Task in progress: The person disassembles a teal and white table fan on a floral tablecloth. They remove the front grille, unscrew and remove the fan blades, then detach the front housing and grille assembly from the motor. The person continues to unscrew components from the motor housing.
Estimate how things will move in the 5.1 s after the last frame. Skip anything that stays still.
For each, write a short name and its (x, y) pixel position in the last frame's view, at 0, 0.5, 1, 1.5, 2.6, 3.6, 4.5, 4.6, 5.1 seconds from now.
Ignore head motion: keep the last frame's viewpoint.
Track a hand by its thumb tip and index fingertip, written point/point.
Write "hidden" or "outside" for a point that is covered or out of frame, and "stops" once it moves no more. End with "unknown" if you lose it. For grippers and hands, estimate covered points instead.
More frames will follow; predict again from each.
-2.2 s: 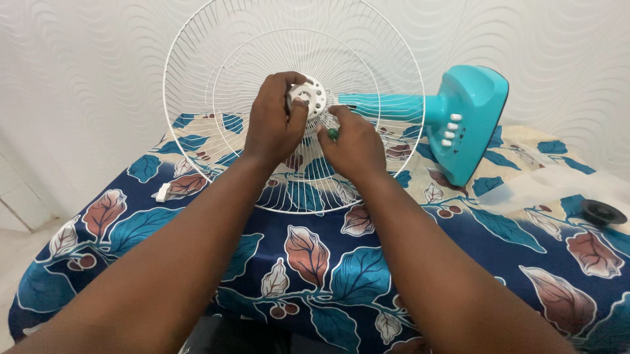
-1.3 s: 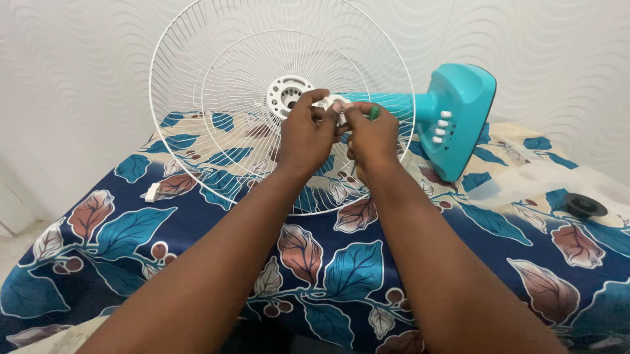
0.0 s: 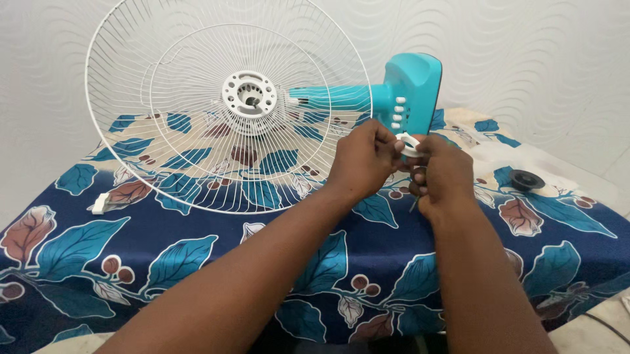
white plastic lock nut: (408, 145) (451, 158) (489, 169) (509, 184) (506, 201) stops
white wire fan grille: (248, 95) (248, 95) (248, 95) (248, 95) (248, 95) (248, 101) (244, 113) (245, 112) (254, 82)
green-handled screwdriver: (449, 140) (495, 157) (531, 174) (560, 181) hidden (353, 189) hidden hidden hidden
left hand: (400, 144)/(391, 146) (435, 178)/(432, 160) (439, 195)/(432, 174) (441, 195)/(435, 181) (273, 98)/(263, 94) (256, 99)/(238, 99) (218, 93)/(209, 100) (215, 90)/(206, 97) (140, 71)/(104, 59)
right hand: (422, 146)/(408, 142) (466, 157)/(460, 156) (496, 173)/(503, 177) (520, 186)/(532, 186) (366, 125)/(373, 135) (350, 142)/(342, 137) (352, 147)/(343, 139) (352, 145)/(342, 137) (367, 118)/(359, 114)

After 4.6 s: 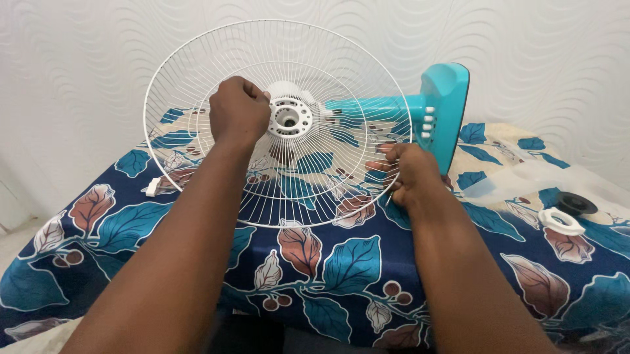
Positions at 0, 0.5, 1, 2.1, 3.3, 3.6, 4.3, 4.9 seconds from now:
white wire fan grille: (286, 116) (300, 89) (360, 69) (573, 113) (552, 168) (542, 166) stops
green-handled screwdriver: hidden hidden hidden hidden hidden hidden (445, 115) (332, 127)
left hand: (266, 95)/(258, 101) (203, 74)/(174, 63) (223, 71)/(228, 71) (503, 99)/(484, 114) (336, 125)/(342, 139) (313, 125)/(323, 141) (289, 121)/(300, 137) (292, 119)/(294, 126)
right hand: (391, 154)/(381, 146) (410, 129)/(401, 125) (505, 102)/(489, 108) outside outside outside (434, 93)/(425, 119) (319, 114)/(319, 130)

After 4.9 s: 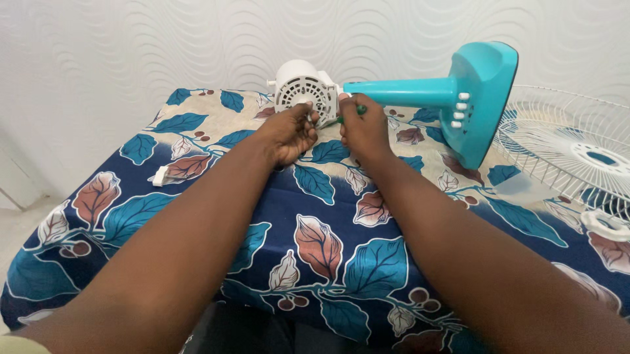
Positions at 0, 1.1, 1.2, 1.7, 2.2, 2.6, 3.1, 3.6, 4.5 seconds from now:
green-handled screwdriver: (356, 111) (336, 117) (336, 117) (334, 118) (337, 113) (337, 112) (338, 109) (343, 113) (314, 133)
left hand: (310, 101)/(313, 110) (293, 105)/(296, 110) (294, 105)/(297, 111) (291, 100)/(306, 113) (287, 98)/(309, 112) (286, 99)/(308, 112) (278, 97)/(309, 114) (280, 116)/(303, 122) (297, 135)/(283, 133)
right hand: (343, 96)/(341, 114) (329, 115)/(337, 111) (327, 116)/(335, 113) (324, 115)/(333, 111) (324, 111)/(331, 107) (324, 108)/(329, 105) (324, 107)/(330, 104) (328, 109)/(334, 108) (324, 128)/(327, 129)

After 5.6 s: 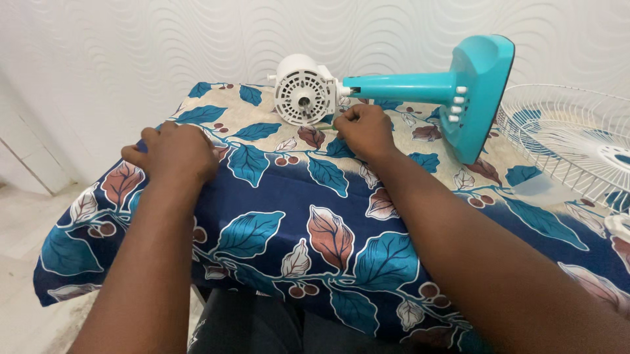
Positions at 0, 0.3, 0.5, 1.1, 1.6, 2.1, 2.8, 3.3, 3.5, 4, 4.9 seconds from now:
green-handled screwdriver: (328, 127) (328, 124) (332, 116) (315, 124) (295, 128) (289, 125) (300, 120) (299, 118) (299, 118) (298, 117) (302, 121)
left hand: (218, 153)/(202, 146) (246, 130)/(239, 128) (267, 93)/(256, 91) (308, 119)/(313, 128) (295, 112)/(301, 121) (297, 112)/(291, 118) (296, 104)/(299, 117) (292, 106)/(299, 113) (292, 106)/(298, 113) (293, 103)/(299, 113) (302, 99)/(304, 116)
right hand: (338, 122)/(341, 126) (339, 119)/(341, 121) (339, 116)/(344, 114) (316, 129)/(326, 130) (316, 127)/(321, 132) (315, 125)/(320, 133) (296, 134)/(311, 137) (295, 131)/(312, 136) (295, 130)/(312, 136) (294, 129)/(312, 137) (316, 99)/(312, 123)

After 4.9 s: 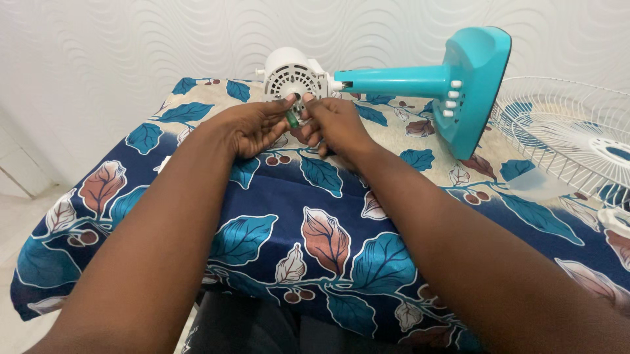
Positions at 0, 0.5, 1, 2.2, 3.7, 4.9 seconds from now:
right hand: (306, 97)/(302, 121) (298, 103)/(296, 125) (296, 105)/(301, 123) (313, 99)/(308, 117) (288, 108)/(300, 117) (294, 112)/(289, 117)

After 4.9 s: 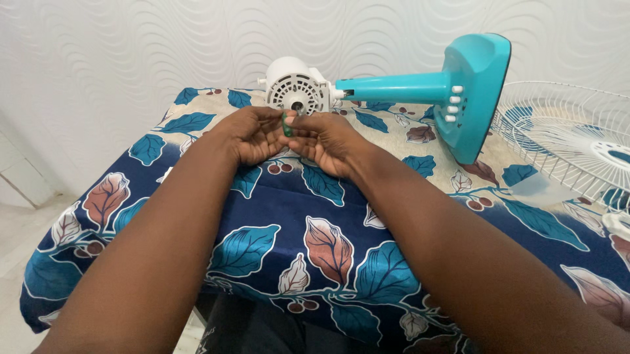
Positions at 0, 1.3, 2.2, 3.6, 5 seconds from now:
green-handled screwdriver: (287, 126) (285, 128) (286, 129) (296, 135) (298, 134)

